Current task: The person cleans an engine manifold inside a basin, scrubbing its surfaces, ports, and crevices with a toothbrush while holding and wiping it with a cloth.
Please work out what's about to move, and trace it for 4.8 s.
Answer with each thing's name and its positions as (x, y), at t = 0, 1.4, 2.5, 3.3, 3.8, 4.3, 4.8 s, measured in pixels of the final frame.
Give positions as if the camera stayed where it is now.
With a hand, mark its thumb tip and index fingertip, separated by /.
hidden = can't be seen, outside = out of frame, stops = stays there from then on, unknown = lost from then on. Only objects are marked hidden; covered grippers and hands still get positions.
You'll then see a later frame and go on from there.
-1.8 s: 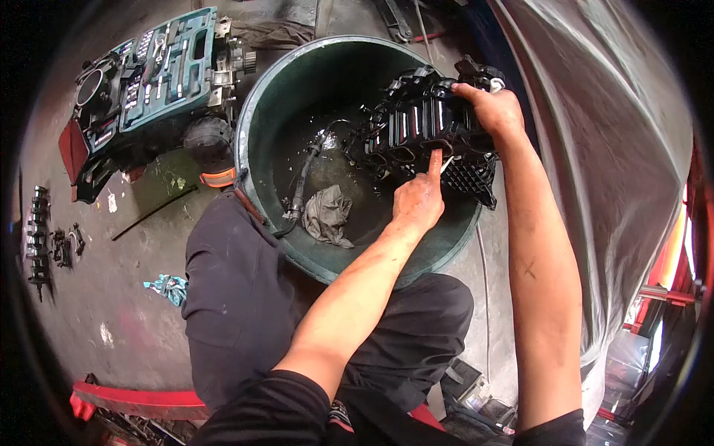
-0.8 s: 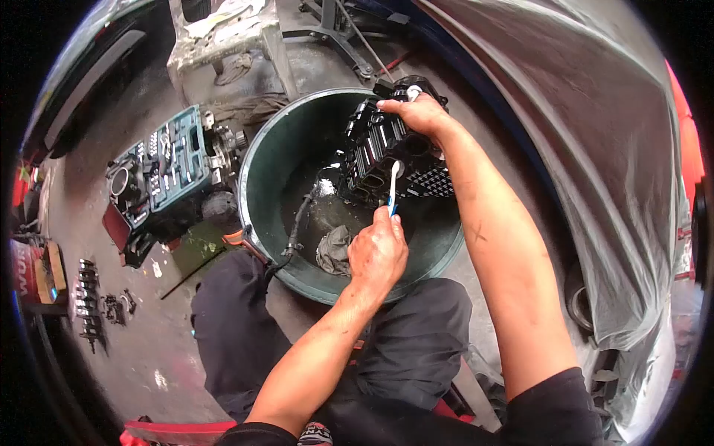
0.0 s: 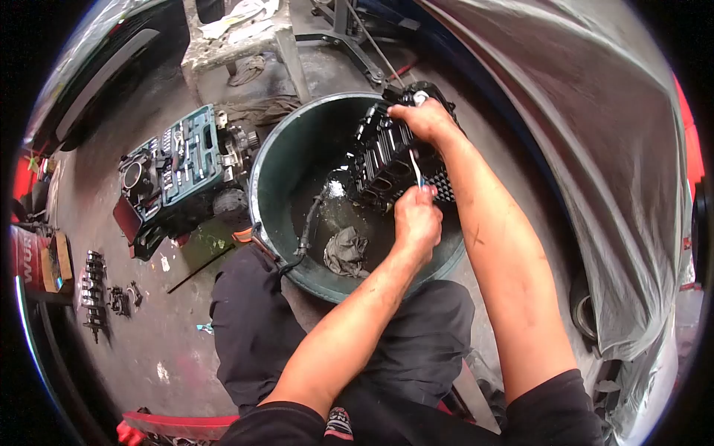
blue and white toothbrush: (421, 181) (410, 172) (378, 190) (412, 158) (416, 156) (417, 166) (419, 161)
left hand: (425, 192)/(437, 199) (414, 180)/(410, 189) (383, 207)/(377, 208) (420, 163)/(430, 171) (427, 155)/(431, 172) (421, 165)/(434, 182) (432, 167)/(428, 177)

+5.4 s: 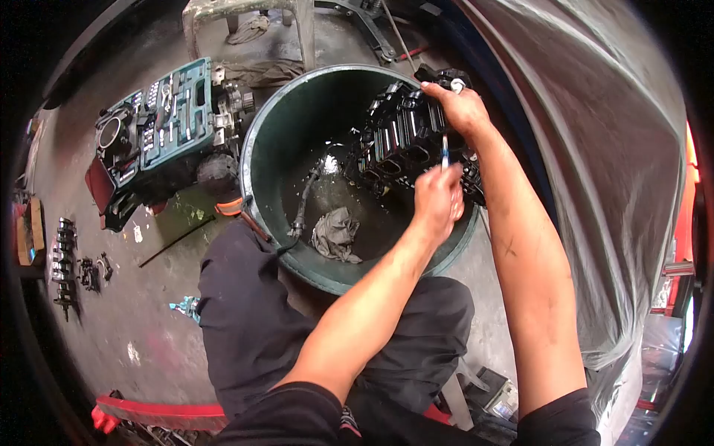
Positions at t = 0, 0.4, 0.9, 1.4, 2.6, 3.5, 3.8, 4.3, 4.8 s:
blue and white toothbrush: (445, 159) (448, 162) (409, 219) hidden (448, 159) (440, 144) (442, 145) (428, 195) (432, 188)
left hand: (459, 168)/(454, 182) (450, 159)/(458, 171) (415, 223)/(421, 238) (317, 215)/(316, 220) (454, 155)/(461, 171) (449, 153)/(449, 161) (448, 154)/(445, 169) (425, 213)/(418, 206) (429, 210)/(422, 191)
right hand: (424, 88)/(448, 103) (425, 88)/(445, 102) (425, 83)/(447, 97) (425, 87)/(443, 101) (425, 86)/(445, 99) (442, 69)/(454, 96) (442, 74)/(454, 96) (432, 82)/(445, 97) (431, 80)/(450, 99)

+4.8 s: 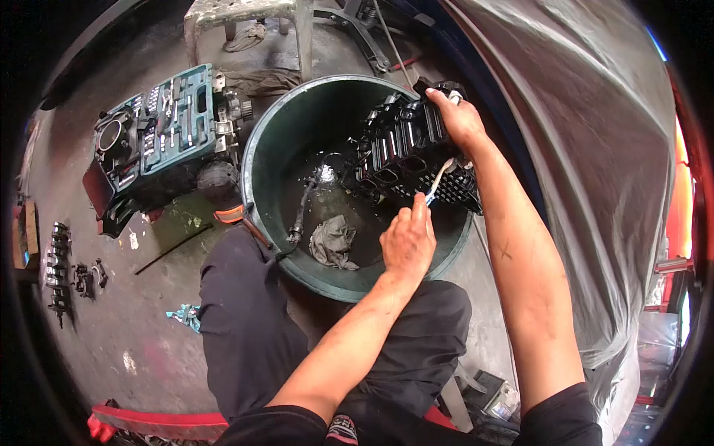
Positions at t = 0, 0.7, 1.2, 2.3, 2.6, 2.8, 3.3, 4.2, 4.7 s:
blue and white toothbrush: (431, 195) (426, 191) (441, 163) (438, 180) (412, 222) (443, 188) (451, 179) (451, 189) (318, 196)
left hand: (427, 215)/(421, 198) (424, 208)/(419, 191) (445, 185)/(439, 184) (434, 207)/(425, 195) (408, 238)/(404, 232) (428, 213)/(430, 185) (441, 195)/(450, 153) (448, 199)/(447, 155) (320, 205)/(316, 206)

